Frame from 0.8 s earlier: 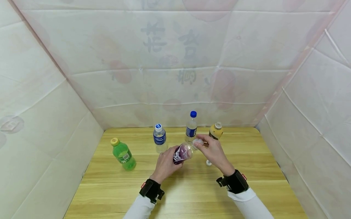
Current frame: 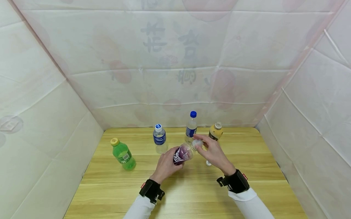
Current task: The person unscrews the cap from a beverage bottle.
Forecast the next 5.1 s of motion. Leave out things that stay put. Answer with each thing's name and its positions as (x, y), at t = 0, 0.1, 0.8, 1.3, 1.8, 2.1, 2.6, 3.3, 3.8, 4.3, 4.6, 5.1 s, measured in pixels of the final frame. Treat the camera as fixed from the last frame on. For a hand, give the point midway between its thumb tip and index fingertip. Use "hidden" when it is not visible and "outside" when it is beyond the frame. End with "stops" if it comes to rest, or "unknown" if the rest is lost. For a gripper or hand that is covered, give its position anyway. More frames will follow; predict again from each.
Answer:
right hand: (192, 142) (192, 142) (197, 135) (193, 141) stops

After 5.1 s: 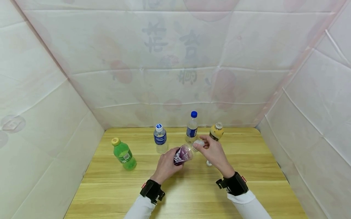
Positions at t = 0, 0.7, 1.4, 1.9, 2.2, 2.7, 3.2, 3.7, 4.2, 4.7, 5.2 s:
translucent white bottle cap: (199, 144) (199, 143) (205, 142) (204, 149) (203, 153) (199, 158) stops
right hand: (194, 142) (194, 143) (200, 142) (199, 149) (197, 154) (195, 160) (193, 162) (194, 162) (194, 163) (193, 163) (195, 153)

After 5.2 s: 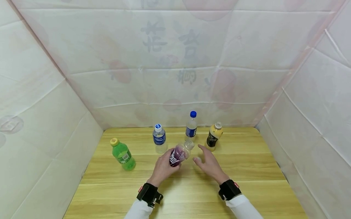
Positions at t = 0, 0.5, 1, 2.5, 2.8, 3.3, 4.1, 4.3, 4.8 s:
clear bottle with purple label: (179, 155) (182, 156) (184, 156) (206, 153) (218, 151) (235, 142) (233, 139) stops
right hand: (194, 153) (191, 152) (185, 153) (209, 145) (220, 143) (237, 136) (234, 133) stops

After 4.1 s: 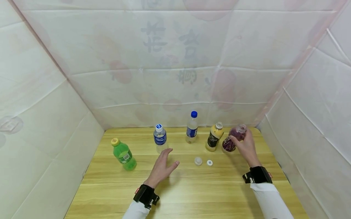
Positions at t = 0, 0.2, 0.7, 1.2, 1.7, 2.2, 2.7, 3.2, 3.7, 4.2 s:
right hand: (235, 133) (235, 133) (234, 133) (234, 132) (238, 133) (239, 130) (217, 132) (202, 127) (198, 122) (194, 120)

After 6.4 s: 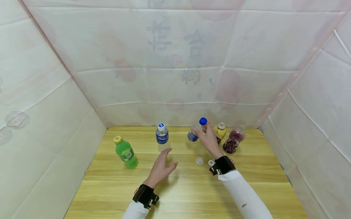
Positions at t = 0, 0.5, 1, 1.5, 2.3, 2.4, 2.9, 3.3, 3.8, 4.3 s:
slim clear bottle with blue label: hidden (199, 139) (193, 146) (190, 150) (189, 151) (189, 151) (186, 152) (186, 153) (186, 154) (185, 155)
blue bottle cap: hidden (212, 128) (209, 134) (207, 137) (205, 139) (204, 139) (200, 138) (201, 140) stops

